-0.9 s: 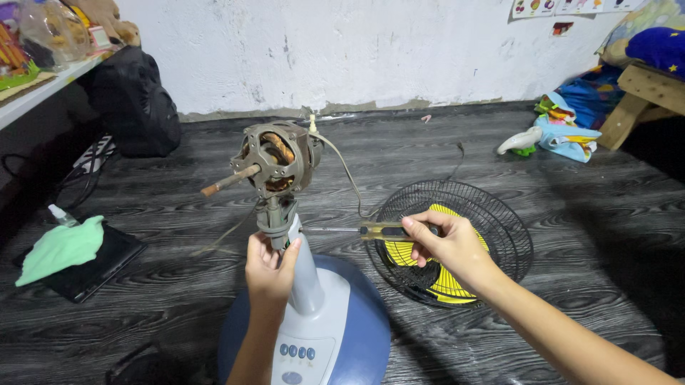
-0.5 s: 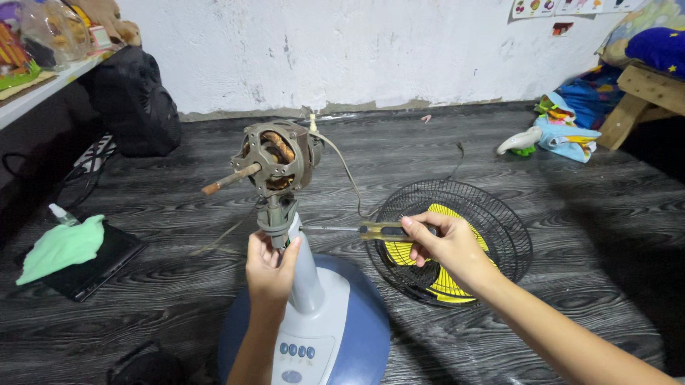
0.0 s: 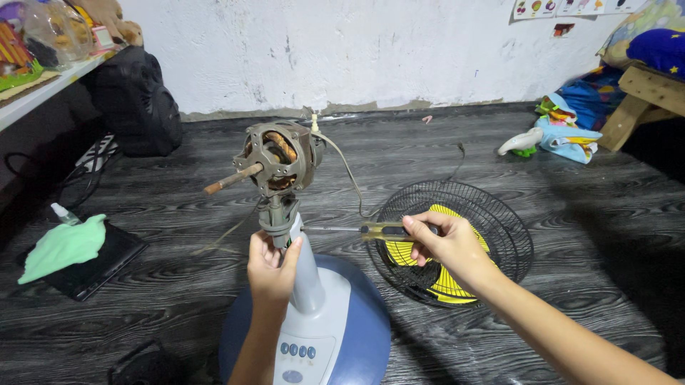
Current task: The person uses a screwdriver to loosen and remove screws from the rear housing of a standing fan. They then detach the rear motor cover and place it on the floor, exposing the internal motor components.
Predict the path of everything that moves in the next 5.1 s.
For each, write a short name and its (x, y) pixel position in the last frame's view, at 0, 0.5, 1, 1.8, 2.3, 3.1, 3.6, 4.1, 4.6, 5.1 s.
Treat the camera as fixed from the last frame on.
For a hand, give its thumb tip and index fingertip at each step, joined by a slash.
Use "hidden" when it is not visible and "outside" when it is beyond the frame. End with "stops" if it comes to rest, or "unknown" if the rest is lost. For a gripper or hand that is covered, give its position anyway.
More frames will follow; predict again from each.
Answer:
screwdriver with yellow and black handle: (371, 230) (369, 233) (364, 235) (361, 233) (364, 239) stops
right hand: (409, 222)/(402, 229) (406, 222)/(399, 238) (396, 248)/(404, 229) (393, 249)/(392, 225) (395, 241)/(392, 237) (391, 266)/(394, 240) (386, 252)/(386, 243) (387, 262)/(383, 230) (389, 263)/(386, 226) (388, 265)/(385, 235)

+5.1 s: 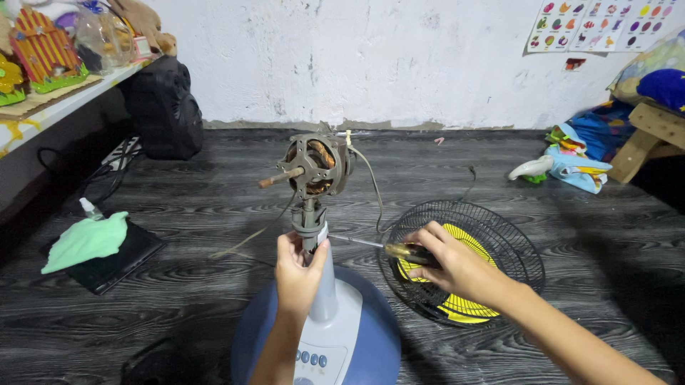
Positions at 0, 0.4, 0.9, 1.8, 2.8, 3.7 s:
right hand: (412, 275)/(409, 246) (421, 272)/(413, 245) (421, 270)/(412, 243) (415, 264)/(410, 245) (414, 260)/(412, 230) (419, 262)/(414, 236)

